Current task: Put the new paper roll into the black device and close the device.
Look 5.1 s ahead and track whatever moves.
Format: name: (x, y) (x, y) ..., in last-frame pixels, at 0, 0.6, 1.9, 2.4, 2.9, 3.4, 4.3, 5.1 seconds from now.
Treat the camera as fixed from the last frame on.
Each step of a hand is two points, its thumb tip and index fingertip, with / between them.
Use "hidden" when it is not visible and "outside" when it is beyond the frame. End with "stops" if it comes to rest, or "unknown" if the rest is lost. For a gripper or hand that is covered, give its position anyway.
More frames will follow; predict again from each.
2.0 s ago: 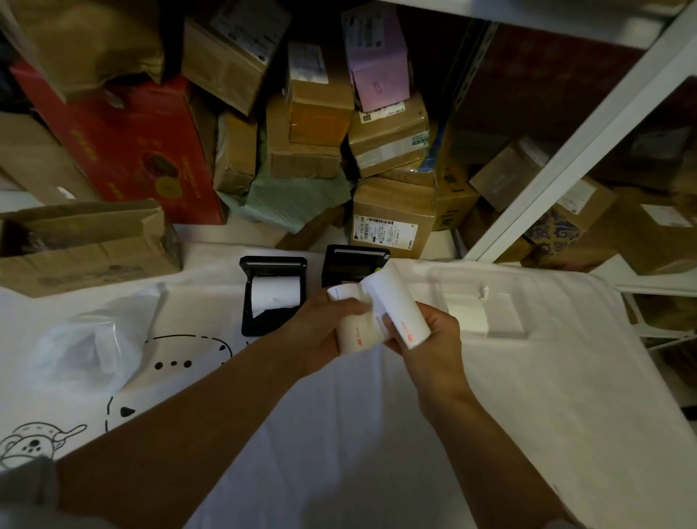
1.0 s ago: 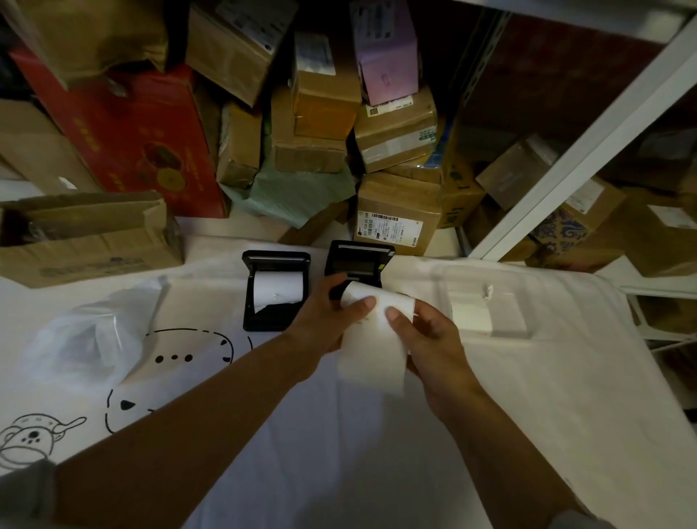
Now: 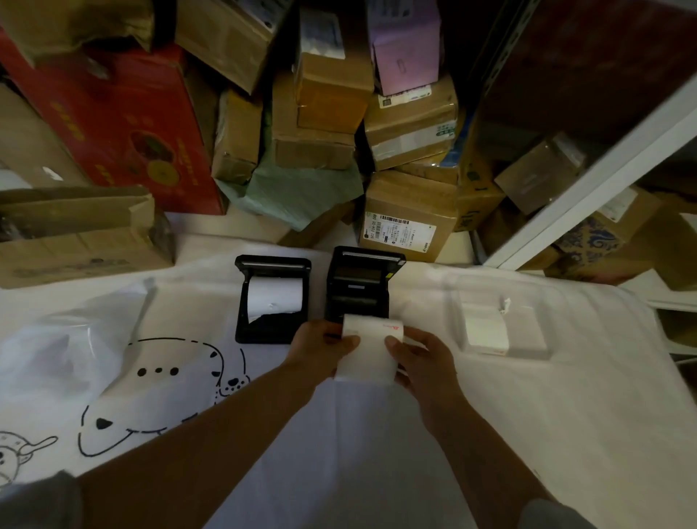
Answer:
white paper roll with red print: (371, 338) (358, 304) (358, 309) (358, 311) (349, 306) (353, 311) (363, 310) (366, 310)
left hand: (357, 337)/(352, 330) (343, 298)/(330, 287) (344, 328)/(328, 296) (343, 334)/(338, 313) (336, 334)/(339, 307) (331, 320)/(345, 304) (324, 318)/(335, 299) (335, 292)/(352, 271)
right hand: (387, 337)/(393, 332) (377, 294)/(381, 289) (364, 335)/(391, 312) (368, 330)/(382, 317) (366, 303)/(363, 286) (364, 321)/(363, 300) (388, 307)/(388, 296) (393, 326)/(381, 301)

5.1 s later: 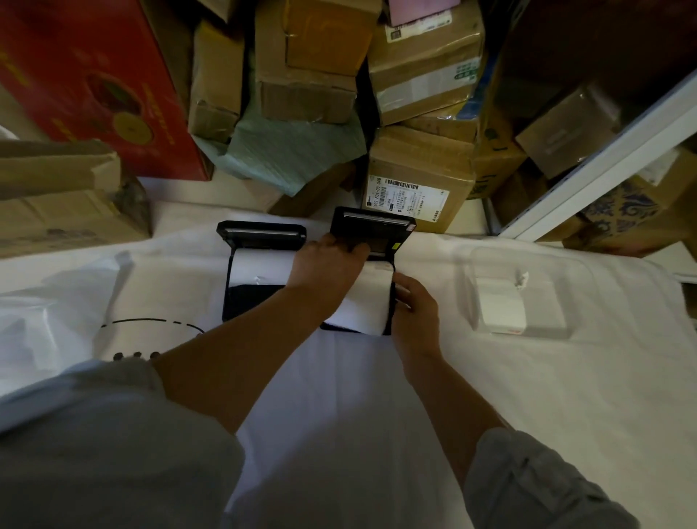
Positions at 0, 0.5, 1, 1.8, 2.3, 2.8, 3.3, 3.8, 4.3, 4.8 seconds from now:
left hand: (334, 266)/(353, 243) (319, 303)/(339, 275) (335, 269)/(353, 243) (325, 291)/(331, 252) (332, 277)/(330, 255) (333, 298)/(348, 271) (324, 315)/(325, 287) (330, 314)/(327, 298) (328, 292)/(333, 262) (331, 278)/(337, 266)
right hand: (399, 304)/(386, 277) (378, 298)/(389, 275) (383, 297)/(385, 270) (389, 298)/(380, 274) (384, 298)/(389, 273) (386, 297)/(376, 277) (419, 243)/(412, 242) (369, 309)/(386, 310) (379, 283)/(383, 276) (378, 285)/(381, 276)

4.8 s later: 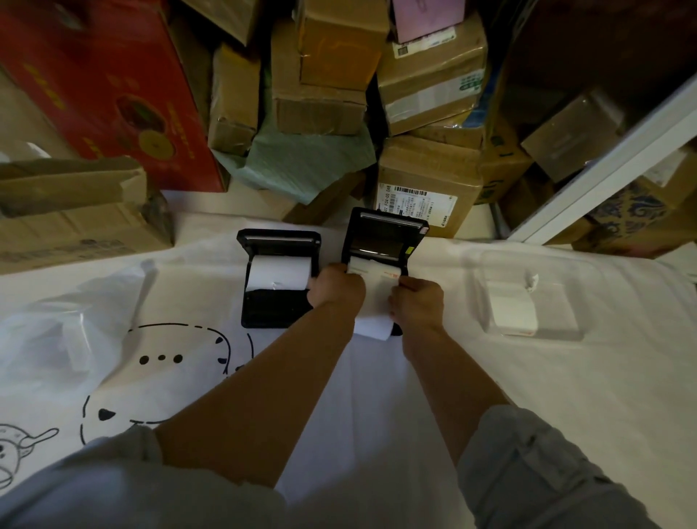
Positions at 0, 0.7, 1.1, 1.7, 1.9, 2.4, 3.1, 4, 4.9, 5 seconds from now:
white paper roll with red print: (376, 284) (375, 287) (375, 289) (375, 289) (384, 295) (396, 316) (413, 337) (402, 326) (376, 287) (375, 287)
left hand: (344, 282)/(350, 271) (342, 289)/(343, 272) (339, 291)/(343, 269) (343, 293)/(345, 267) (346, 281)/(359, 260) (369, 266)/(367, 270) (394, 276)/(393, 276) (384, 289)/(378, 289) (349, 276)/(341, 274) (349, 274)/(341, 272)
right hand: (390, 289)/(392, 280) (392, 294)/(388, 279) (400, 301)/(393, 278) (394, 294)/(401, 281) (390, 289)/(400, 287) (405, 296)/(402, 281) (399, 323)/(412, 285) (408, 309)/(412, 290) (391, 278)/(395, 272) (395, 277)/(398, 269)

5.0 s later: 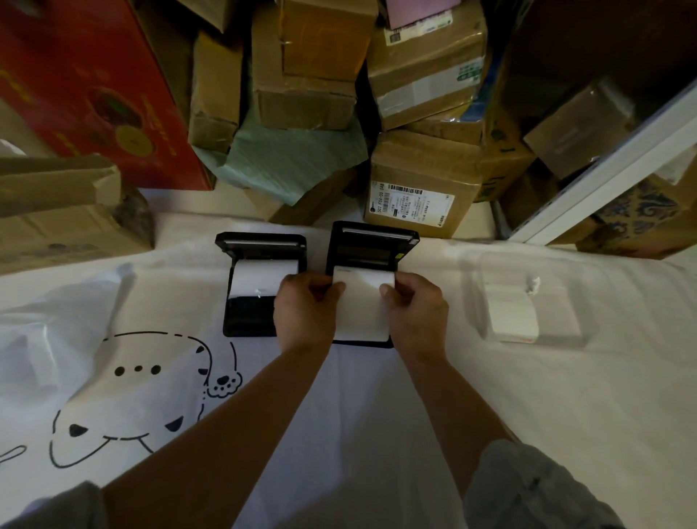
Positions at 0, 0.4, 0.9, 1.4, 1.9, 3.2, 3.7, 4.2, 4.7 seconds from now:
white paper roll with red print: (363, 297) (362, 298) (361, 301) (348, 311) (348, 311) (348, 311) hidden hidden hidden
black portable printer: (366, 272) (366, 272) (366, 272) (366, 272) (366, 272) (355, 301) (362, 306) stops
left hand: (338, 279)/(330, 277) (340, 279)/(330, 281) (337, 291)/(328, 275) (287, 289)/(289, 257) (238, 282)/(228, 261) (333, 259)/(336, 227) (330, 300)/(317, 270) (336, 335)/(313, 293) (342, 340)/(310, 312)
right hand: (387, 282)/(391, 274) (389, 286)/(395, 272) (384, 288)/(388, 276) (358, 281)/(361, 269) (291, 283)/(300, 268) (405, 257)/(401, 250) (392, 315)/(399, 285) (390, 316)/(397, 286) (388, 316)/(403, 295)

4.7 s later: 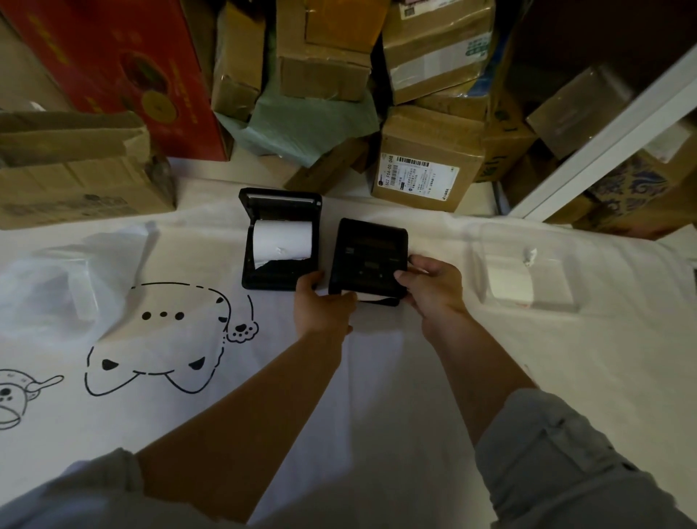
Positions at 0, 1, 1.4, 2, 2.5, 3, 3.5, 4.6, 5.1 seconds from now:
black portable printer: (368, 262) (369, 262) (370, 263) (383, 265) stops
left hand: (352, 294)/(322, 270) (344, 294)/(324, 280) (337, 282)/(331, 273) (356, 266)/(355, 265) (355, 265)/(353, 263) (358, 268)/(350, 260) (362, 256)/(365, 261) (364, 259)/(361, 249) (353, 242)/(354, 231)
right hand: (394, 274)/(409, 258) (389, 274)/(408, 260) (390, 277)/(406, 261) (411, 262)/(411, 263) (406, 273)/(404, 264) (405, 278)/(405, 265) (404, 256)/(405, 260) (397, 274)/(398, 261) (397, 264)/(420, 238)

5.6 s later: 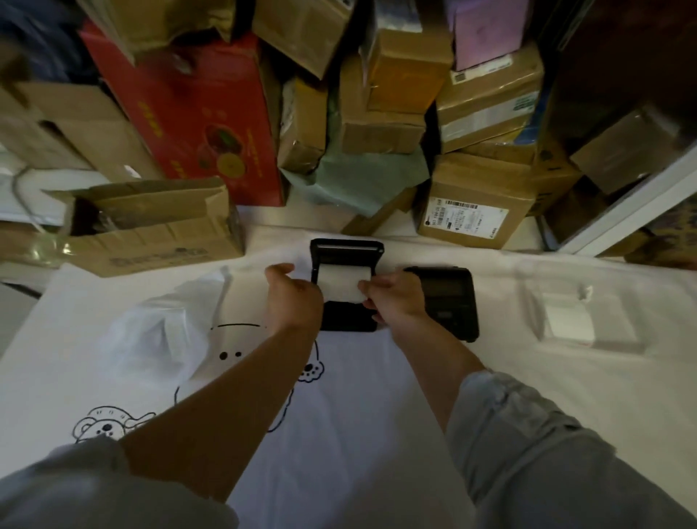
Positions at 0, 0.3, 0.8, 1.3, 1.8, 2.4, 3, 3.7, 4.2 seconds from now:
white paper roll with torn end: (343, 282) (344, 292) (346, 295) (345, 306) hidden hidden hidden hidden hidden
left hand: (301, 283)/(289, 265) (327, 293)/(312, 279) (329, 307)/(318, 294) (327, 312)/(313, 301) (320, 327)/(299, 306) (316, 295)/(318, 297) (321, 297)/(315, 292) (323, 284)/(319, 284) (318, 291)/(317, 284)
right hand: (361, 282)/(361, 288) (357, 295)/(364, 299) (378, 273)/(386, 270) (364, 269)/(373, 257) (356, 308)/(376, 276) (365, 289)/(372, 284) (361, 294)/(369, 289) (358, 285)/(364, 288) (357, 288)/(359, 286)

